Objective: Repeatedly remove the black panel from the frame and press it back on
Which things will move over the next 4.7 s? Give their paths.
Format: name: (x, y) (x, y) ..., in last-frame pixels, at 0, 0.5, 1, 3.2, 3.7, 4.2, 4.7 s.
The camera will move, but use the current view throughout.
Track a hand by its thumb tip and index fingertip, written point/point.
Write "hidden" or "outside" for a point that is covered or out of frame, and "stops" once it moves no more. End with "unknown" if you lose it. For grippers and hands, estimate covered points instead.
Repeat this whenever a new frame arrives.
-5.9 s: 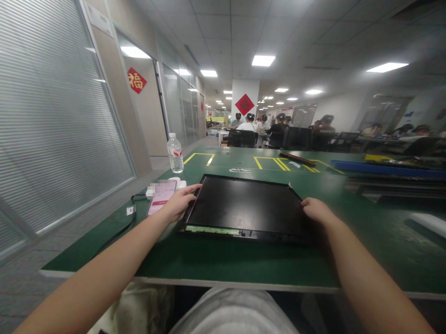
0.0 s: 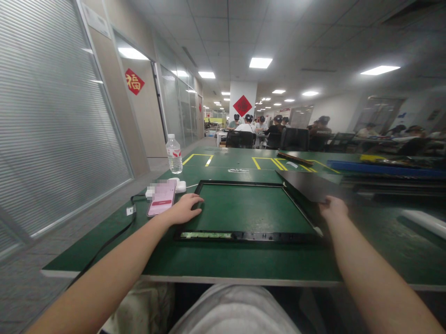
black flat panel: (315, 186) (314, 187) (313, 186) hidden (260, 184) (241, 187) (235, 189)
left hand: (202, 210)/(205, 204) (202, 210)/(205, 204) (198, 206)/(204, 203) (201, 190)/(201, 188) (196, 186)/(200, 185) (190, 185)/(196, 177) (188, 185)/(191, 173)
right hand: (323, 197)/(330, 194) (321, 199)/(321, 192) (321, 199)/(323, 192) unknown

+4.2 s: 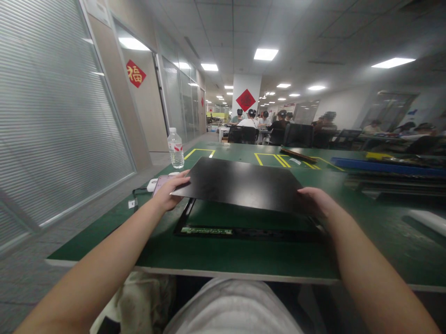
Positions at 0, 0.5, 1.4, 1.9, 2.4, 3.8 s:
black flat panel: (242, 183) (236, 184) (242, 191) (244, 194) stops
left hand: (191, 179)/(197, 171) (189, 179)/(192, 168) (198, 187)/(197, 178) (201, 191)/(198, 182) (204, 194)/(201, 184) (203, 196)/(199, 188)

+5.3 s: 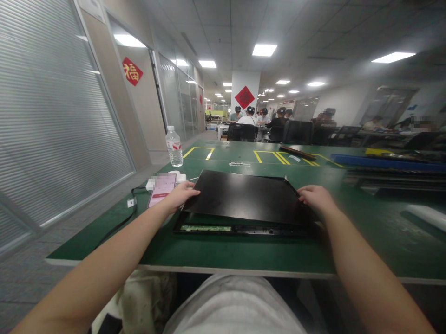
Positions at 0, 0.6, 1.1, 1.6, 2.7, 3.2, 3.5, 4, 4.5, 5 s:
left hand: (204, 193)/(199, 188) (203, 194)/(199, 187) (205, 193)/(200, 186) (205, 195)/(197, 187) (205, 195)/(201, 190) (203, 200)/(200, 197) (202, 200)/(199, 196) (203, 202)/(198, 196) (203, 201)/(201, 187) (197, 222)/(210, 199)

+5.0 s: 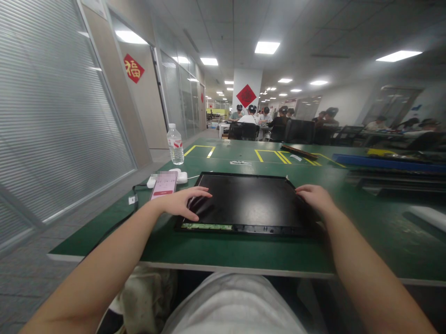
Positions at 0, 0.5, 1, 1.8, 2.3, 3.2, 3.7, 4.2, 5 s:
left hand: (197, 220)/(211, 197) (197, 223)/(214, 199) (196, 221)/(214, 201) (194, 198)/(200, 196) (190, 197)/(199, 194) stops
right hand: (299, 194)/(295, 193) (300, 199)/(296, 199) (300, 200)/(295, 200) (304, 205)/(295, 199) stops

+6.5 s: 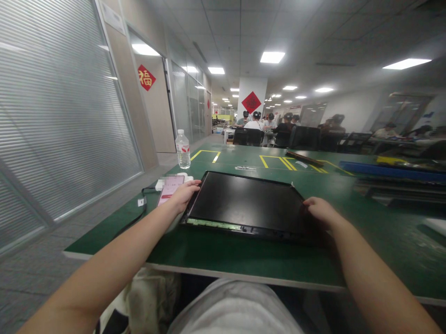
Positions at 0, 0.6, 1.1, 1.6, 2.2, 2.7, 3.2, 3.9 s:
black flat panel: (251, 201) (251, 202) (251, 202) (251, 201) (252, 199) (253, 197) (256, 192) (261, 188)
left hand: (202, 190)/(202, 181) (207, 187)/(202, 181) (206, 195)/(211, 186) (212, 194)/(210, 186) (212, 193)/(211, 184) (212, 188)/(210, 176) (209, 185)/(206, 173) (207, 183)/(207, 175)
right hand: (310, 211)/(300, 206) (309, 211)/(300, 206) (309, 211)/(301, 206) (309, 211)/(301, 207) (308, 211)/(301, 207) (303, 198)/(301, 201) (310, 193)/(308, 186) (319, 189)/(316, 179)

